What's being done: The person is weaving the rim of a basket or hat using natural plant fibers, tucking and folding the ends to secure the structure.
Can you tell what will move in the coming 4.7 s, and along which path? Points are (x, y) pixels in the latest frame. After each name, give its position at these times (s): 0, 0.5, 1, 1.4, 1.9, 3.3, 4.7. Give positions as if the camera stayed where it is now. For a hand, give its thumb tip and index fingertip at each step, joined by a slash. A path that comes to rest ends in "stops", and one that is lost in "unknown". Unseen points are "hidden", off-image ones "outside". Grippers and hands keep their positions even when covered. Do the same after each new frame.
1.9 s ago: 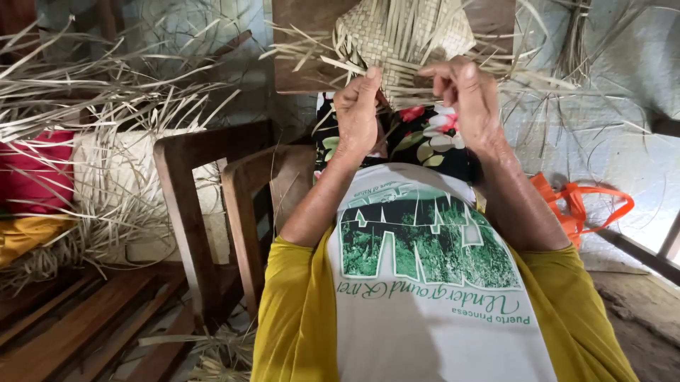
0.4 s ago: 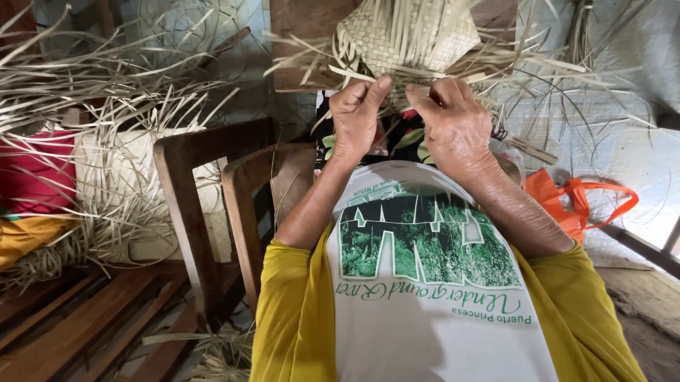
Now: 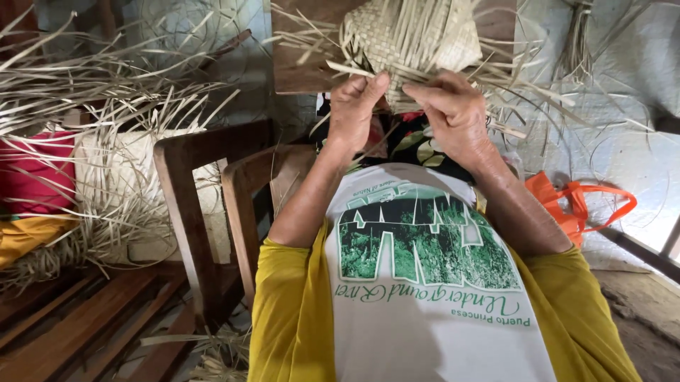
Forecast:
left hand: (385, 78)/(361, 105) (386, 89)/(382, 83) (386, 105)/(383, 99) (393, 101)/(385, 104) (395, 100)/(389, 100) (385, 92)/(381, 95) (370, 74)/(350, 104)
right hand: (415, 96)/(409, 88) (411, 91)/(410, 90) (410, 100)/(409, 96) (414, 102)/(414, 95) (413, 101)/(413, 96) (441, 102)/(412, 86) (428, 94)/(408, 83)

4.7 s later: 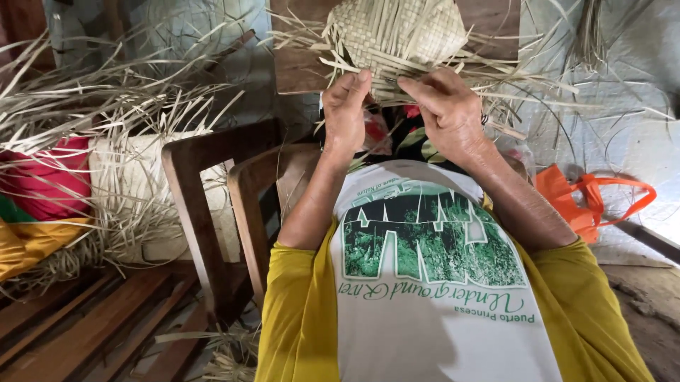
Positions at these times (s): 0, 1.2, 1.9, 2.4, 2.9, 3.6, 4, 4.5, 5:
left hand: (366, 73)/(347, 103) (376, 75)/(358, 103) (386, 80)/(368, 106) (379, 78)/(362, 106) (370, 94)/(370, 84) (386, 120)/(392, 100) (384, 92)/(382, 91) (386, 91)/(382, 93) (387, 91)/(382, 86)
right hand: (425, 90)/(404, 81) (437, 95)/(406, 83) (438, 97)/(415, 82) (413, 91)/(406, 84) (410, 93)/(406, 90) (407, 97)/(405, 93) (409, 98)/(408, 91) (406, 97)/(406, 90) (403, 96)/(401, 92)

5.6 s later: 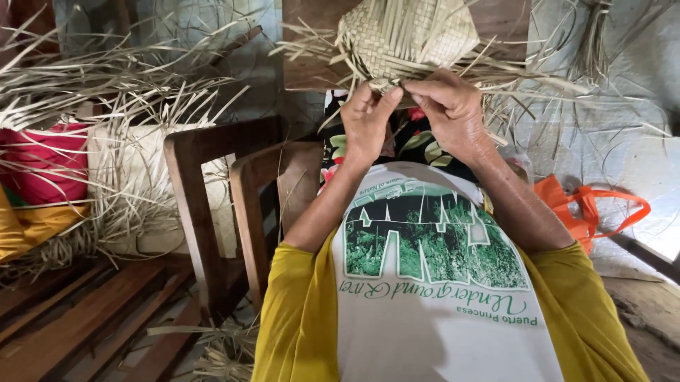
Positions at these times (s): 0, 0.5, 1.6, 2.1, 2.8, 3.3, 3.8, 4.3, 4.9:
partly woven straw basket: (408, 39) (409, 40) (417, 41) (418, 45) stops
left hand: (399, 92)/(394, 89) (399, 82)/(390, 89) (404, 93)/(401, 91) (393, 80)/(389, 106) (388, 84)/(387, 108) (387, 86)/(390, 106) (391, 81)/(394, 107) (405, 80)/(399, 104) (388, 104)/(392, 100)
right hand: (411, 92)/(406, 85) (445, 112)/(416, 90) (426, 94)/(434, 97) (456, 83)/(422, 100) (440, 104)/(419, 90) (442, 109)/(417, 92) (444, 100)/(418, 93) (422, 94)/(412, 84) (420, 98)/(417, 95)

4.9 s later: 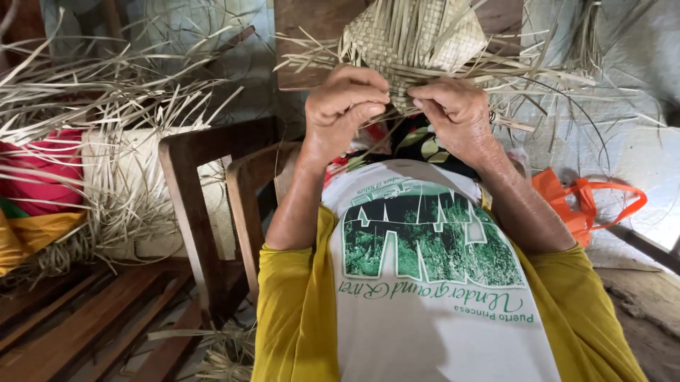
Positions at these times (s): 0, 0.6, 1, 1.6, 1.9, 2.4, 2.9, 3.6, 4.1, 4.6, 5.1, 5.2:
left hand: (381, 105)/(384, 100) (396, 93)/(394, 94) (397, 92)/(395, 88) (399, 93)/(393, 88) (397, 93)/(391, 87) (388, 89)/(381, 74) (390, 94)/(387, 95) (393, 82)/(383, 93) (406, 92)/(390, 88) (379, 76)/(349, 102) (385, 71)/(379, 90) (381, 70)/(377, 93)
right hand: (414, 96)/(410, 93) (420, 98)/(415, 89) (414, 101)/(415, 89) (415, 99)/(417, 90) (412, 98)/(411, 91) (411, 97)/(404, 89) (406, 92)/(397, 79) (445, 109)/(415, 91) (468, 116)/(445, 100) (431, 82)/(414, 80) (423, 106)/(401, 88) (418, 103)/(401, 85)

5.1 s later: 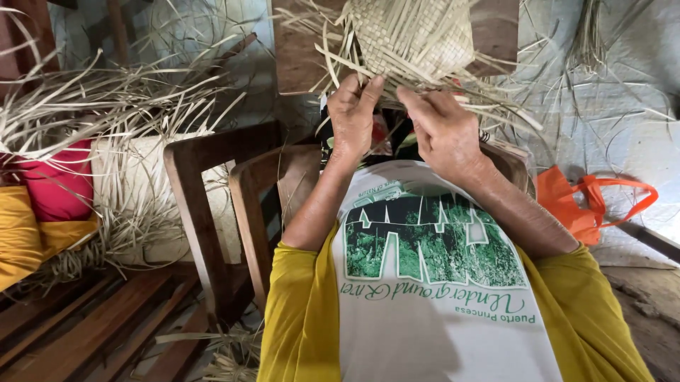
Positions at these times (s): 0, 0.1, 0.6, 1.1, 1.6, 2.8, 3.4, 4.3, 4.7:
left hand: (381, 76)/(375, 94) (377, 75)/(374, 98) (395, 82)/(384, 71) (394, 85)/(385, 72) (385, 83)/(380, 82) (381, 97)/(385, 76) (395, 99)/(387, 103) (394, 92)/(388, 95) (395, 95)/(391, 96)
right hand: (420, 109)/(397, 92) (415, 106)/(398, 89) (431, 105)/(410, 91) (430, 97)/(408, 87) (439, 104)/(412, 88) (413, 96)/(411, 90) (408, 102)/(406, 93) (415, 96)/(416, 92) (416, 98)/(415, 93)

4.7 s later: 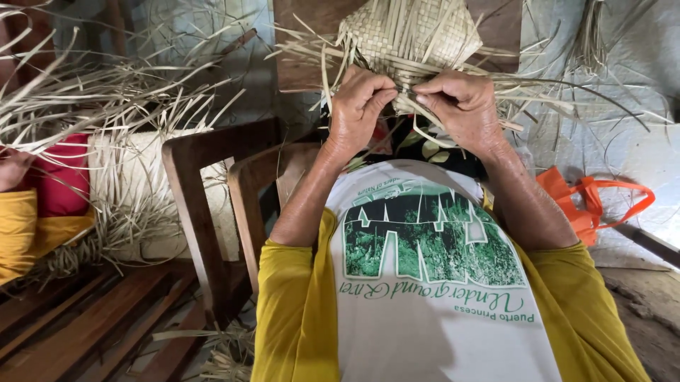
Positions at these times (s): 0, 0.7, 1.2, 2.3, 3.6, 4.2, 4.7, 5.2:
partly woven straw basket: (409, 45) (404, 39) (396, 38) (423, 43) (427, 47) (429, 45) (420, 45) (419, 46)
left hand: (397, 91)/(393, 92) (377, 99)/(381, 92) (391, 80)/(381, 91) (410, 90)/(399, 76) (390, 77)/(392, 92) (394, 79)/(394, 97) (400, 78)/(391, 97) (392, 101)/(395, 86)
right hand: (418, 95)/(417, 89) (407, 100)/(408, 86) (455, 101)/(424, 86) (423, 110)/(428, 110) (440, 103)/(415, 89) (439, 106)/(412, 94) (426, 97)/(414, 89) (421, 95)/(417, 92)

